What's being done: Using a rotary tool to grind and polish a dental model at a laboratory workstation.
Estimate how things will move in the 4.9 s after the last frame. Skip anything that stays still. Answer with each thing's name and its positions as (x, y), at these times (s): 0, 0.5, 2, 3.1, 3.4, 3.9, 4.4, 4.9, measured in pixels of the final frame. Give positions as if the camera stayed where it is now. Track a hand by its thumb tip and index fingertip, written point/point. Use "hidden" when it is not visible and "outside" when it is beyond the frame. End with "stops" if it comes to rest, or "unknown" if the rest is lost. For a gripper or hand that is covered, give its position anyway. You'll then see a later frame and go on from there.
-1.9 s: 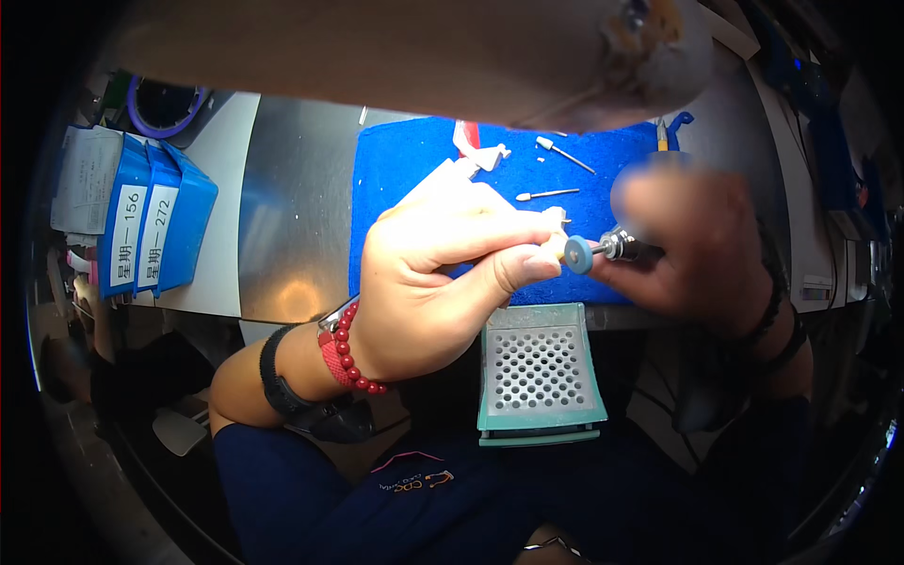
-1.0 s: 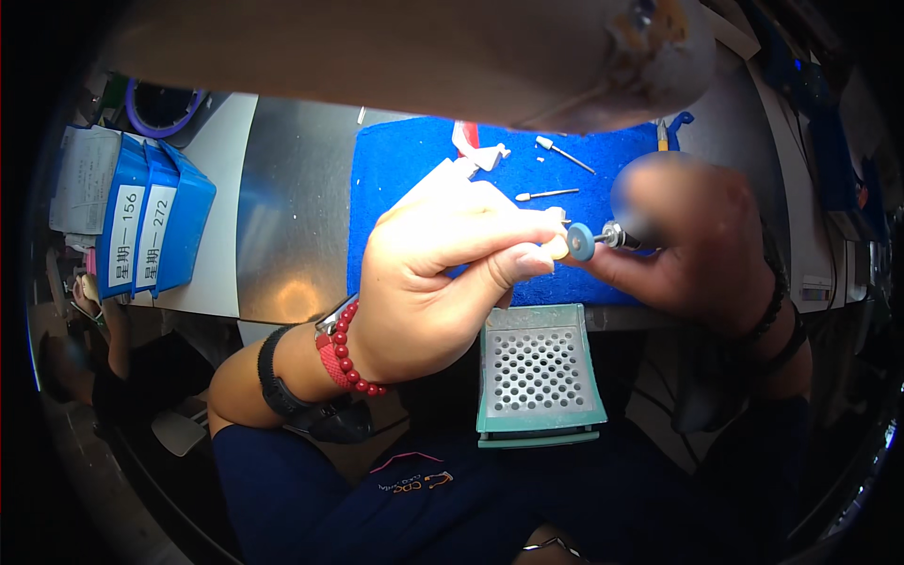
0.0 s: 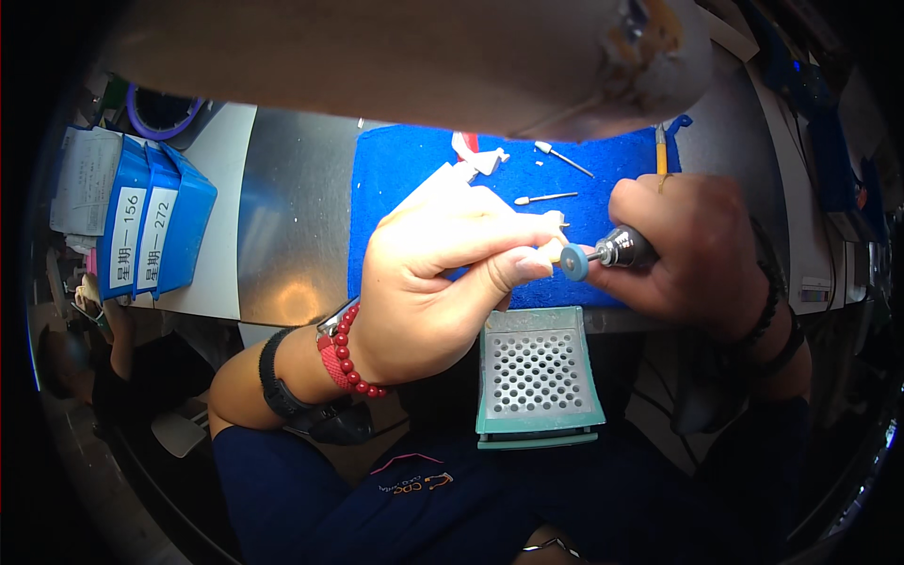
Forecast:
rotary handpiece with blue polishing wheel: (633, 249) (632, 147) (685, 165) stops
small white dental crown: (551, 251) (517, 195) (550, 229) (558, 240) (560, 243) (565, 241) (568, 255) (575, 263)
beige tooth die with metal pin: (554, 220) (554, 220) (568, 239) (563, 268) (565, 264) (577, 260) (579, 277) (573, 285)
left hand: (539, 266)/(550, 242) (503, 204)/(521, 186) (533, 252)/(537, 218) (538, 251)/(561, 239) (538, 250)/(563, 237) (539, 254)/(568, 229) (545, 270)/(563, 233) (551, 314)/(574, 241)
right hand: (597, 266)/(635, 225) (616, 163)/(643, 131) (583, 268)/(578, 213) (569, 296)/(583, 253) (575, 296)/(588, 250) (587, 291)/(592, 233) (588, 314)/(598, 245) (588, 316)/(600, 281)

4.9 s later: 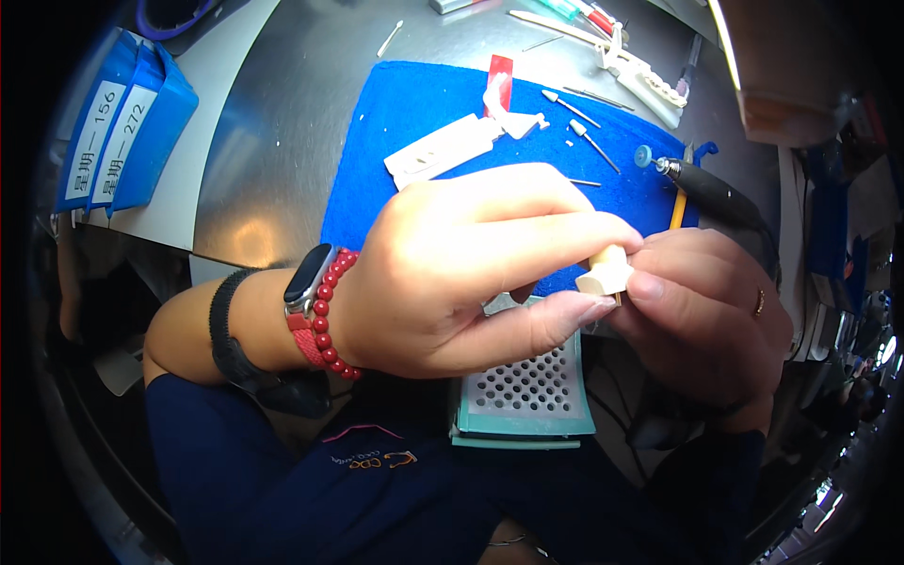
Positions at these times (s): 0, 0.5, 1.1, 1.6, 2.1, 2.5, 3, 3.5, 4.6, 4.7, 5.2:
rotary handpiece with blue polishing wheel: (706, 189) (706, 189) (706, 189) (706, 189) (706, 189) (706, 189) (706, 189) (706, 189) hidden hidden (664, 243)
small white dental crown: (612, 254) (581, 202) hidden hidden hidden hidden hidden hidden hidden hidden hidden
beige tooth die with metal pin: (605, 277) (584, 222) hidden hidden hidden hidden hidden hidden hidden hidden hidden
white desk lamp with bear sticker: (784, 68) (784, 68) (354, 104) (400, 25) (408, 69) stops
left hand: (576, 304)/(612, 231) (571, 252)/(594, 201) (508, 237)/(536, 212) (547, 235)/(547, 208) (545, 252)/(560, 169) (582, 251)/(601, 174) (551, 250)/(579, 183) (539, 245)/(558, 202) (542, 204)/(563, 190) (530, 211)/(550, 194) (529, 223)/(548, 220)
right hand: (603, 313)/(647, 281) (715, 240)/(799, 191) (741, 148)/(820, 53) (721, 167)/(786, 96) (621, 274)/(613, 182) (634, 288)/(630, 200) (630, 293)/(629, 204) (618, 270)/(637, 220) (688, 169)/(708, 143) (687, 161)/(709, 135) (644, 242)/(661, 201)

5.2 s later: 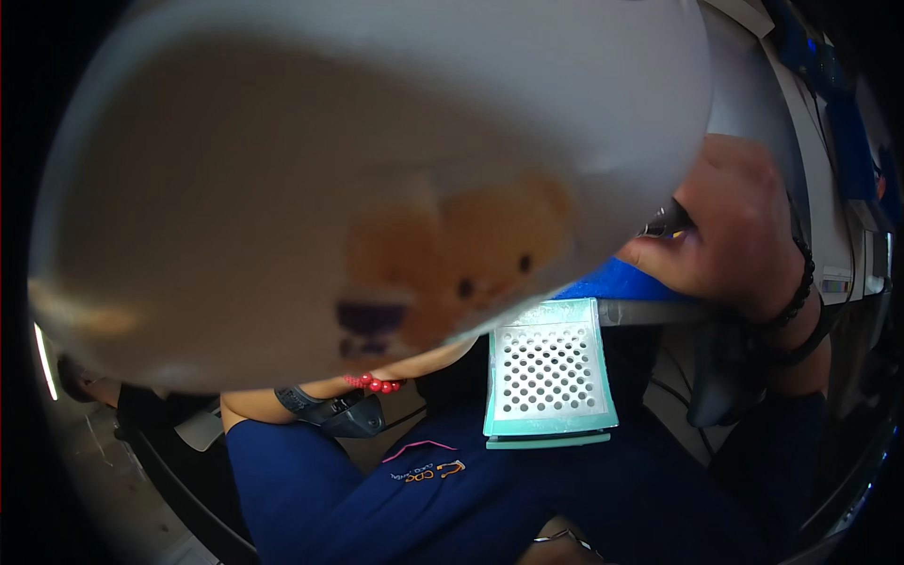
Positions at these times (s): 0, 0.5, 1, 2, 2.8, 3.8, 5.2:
rotary handpiece with blue polishing wheel: (668, 220) (665, 227) (661, 230) (661, 238) (658, 232) (655, 245) (658, 243)
left hand: (520, 239)/(539, 231) (528, 246)/(540, 243) (530, 247)/(544, 249) (533, 247)/(541, 244) (533, 249)/(536, 249) (524, 250)/(536, 247) (528, 254)/(531, 259)
right hand: (647, 224)/(650, 180) (645, 236)/(650, 185) (643, 248)/(646, 189) (645, 251)/(656, 211) (638, 242)/(652, 201) (629, 259)/(666, 231) (629, 256)/(656, 223)

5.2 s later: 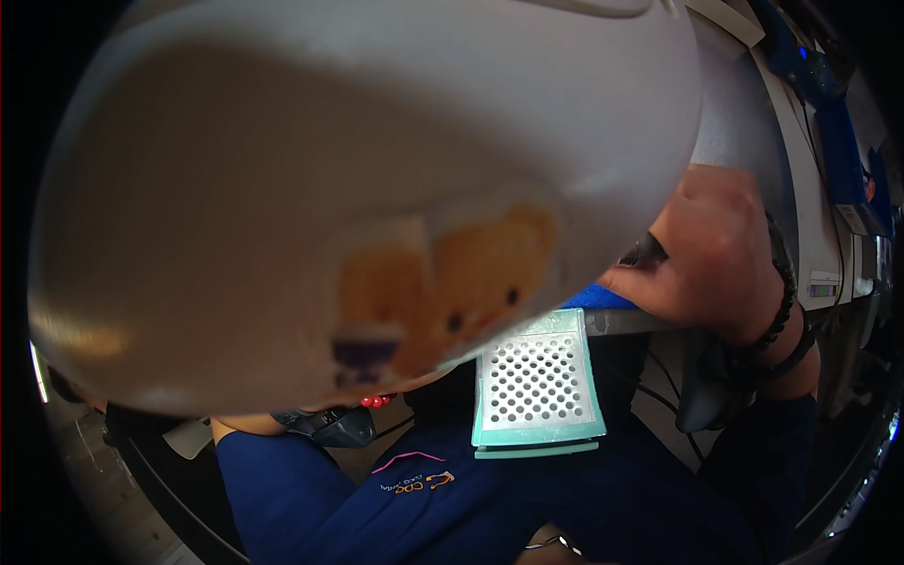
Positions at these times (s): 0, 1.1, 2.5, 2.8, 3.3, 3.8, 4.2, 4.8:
rotary handpiece with blue polishing wheel: (644, 253) (636, 257) (641, 247) (668, 156) (711, 157) stops
left hand: (513, 268)/(517, 272) (513, 270)/(516, 274) (508, 259)/(524, 253) (486, 244)/(499, 223) (505, 242)/(518, 217) (522, 240)/(537, 216) (534, 254)/(541, 220) (527, 248)/(540, 217)
right hand: (615, 266)/(643, 233) (603, 274)/(646, 247) (614, 264)/(643, 234) (656, 148)/(656, 118) (606, 240)/(596, 207) (616, 254)/(604, 198) (612, 255)/(610, 233) (604, 291)/(598, 225)

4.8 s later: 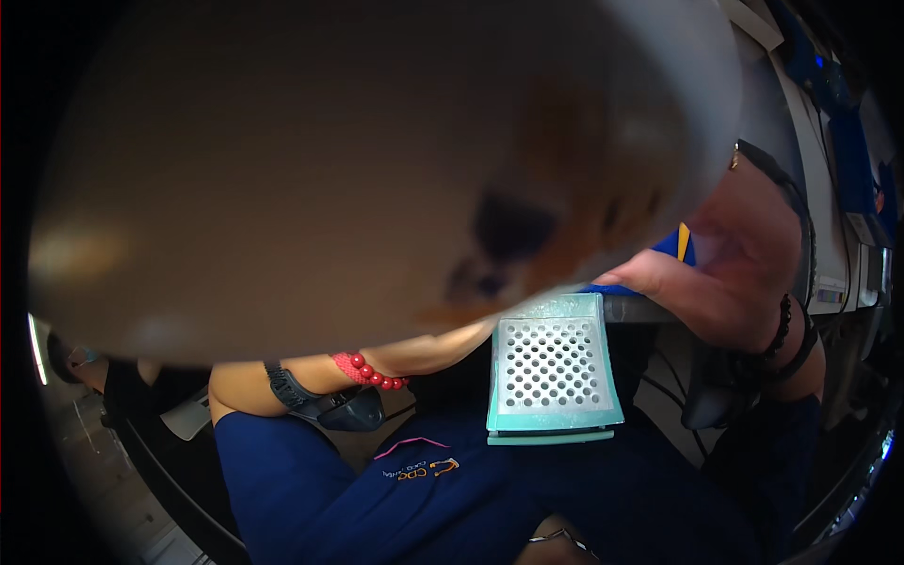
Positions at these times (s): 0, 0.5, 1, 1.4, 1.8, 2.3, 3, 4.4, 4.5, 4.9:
rotary handpiece with blue polishing wheel: (756, 157) (756, 157) (756, 157) (756, 157) (756, 157) (756, 157) hidden (668, 306) (666, 300) (671, 218)
left hand: (545, 227)/(560, 195) (528, 246)/(551, 215) (542, 255)/(559, 213) (551, 267)/(570, 229) (521, 259)/(543, 225) (527, 257)/(538, 228) (556, 220)/(570, 205) (563, 255)/(583, 233) (563, 255)/(582, 233) (524, 239)/(543, 220)
right hand: (622, 276)/(620, 206) (610, 287)/(633, 245) (607, 297)/(645, 261) (590, 300)/(614, 281) (624, 283)/(633, 279) (624, 267)/(641, 231) (642, 208)/(632, 144) (633, 252)/(642, 243) (631, 254)/(638, 238) (637, 235)/(646, 185)

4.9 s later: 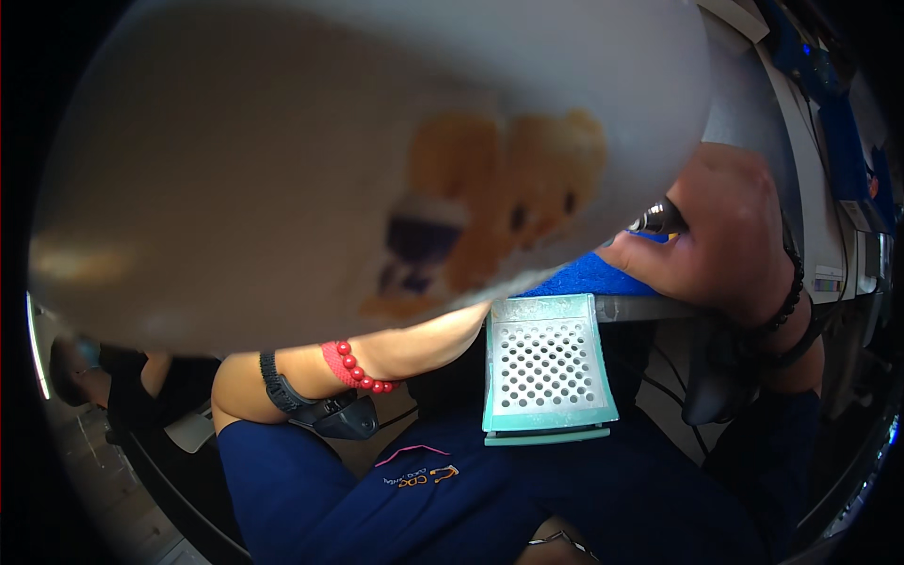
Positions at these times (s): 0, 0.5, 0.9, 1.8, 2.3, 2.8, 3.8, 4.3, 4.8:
rotary handpiece with blue polishing wheel: (662, 218) (655, 224) (654, 228) (655, 227) (654, 232) (652, 238) (655, 241) (654, 230) (648, 237)
left hand: (519, 243)/(537, 224) (515, 245)/(533, 229) (517, 243)/(534, 228) (520, 242)/(537, 232) (521, 249)/(538, 239) (508, 256)/(524, 242) (521, 263)/(531, 252) (529, 265)/(534, 249) (524, 258)/(525, 246)
right hand: (631, 235)/(638, 186) (626, 243)/(647, 212) (622, 249)/(658, 230) (620, 248)/(653, 215) (621, 255)/(658, 225) (624, 259)/(665, 239) (624, 261)/(662, 239) (622, 242)/(660, 223) (617, 259)/(662, 242)

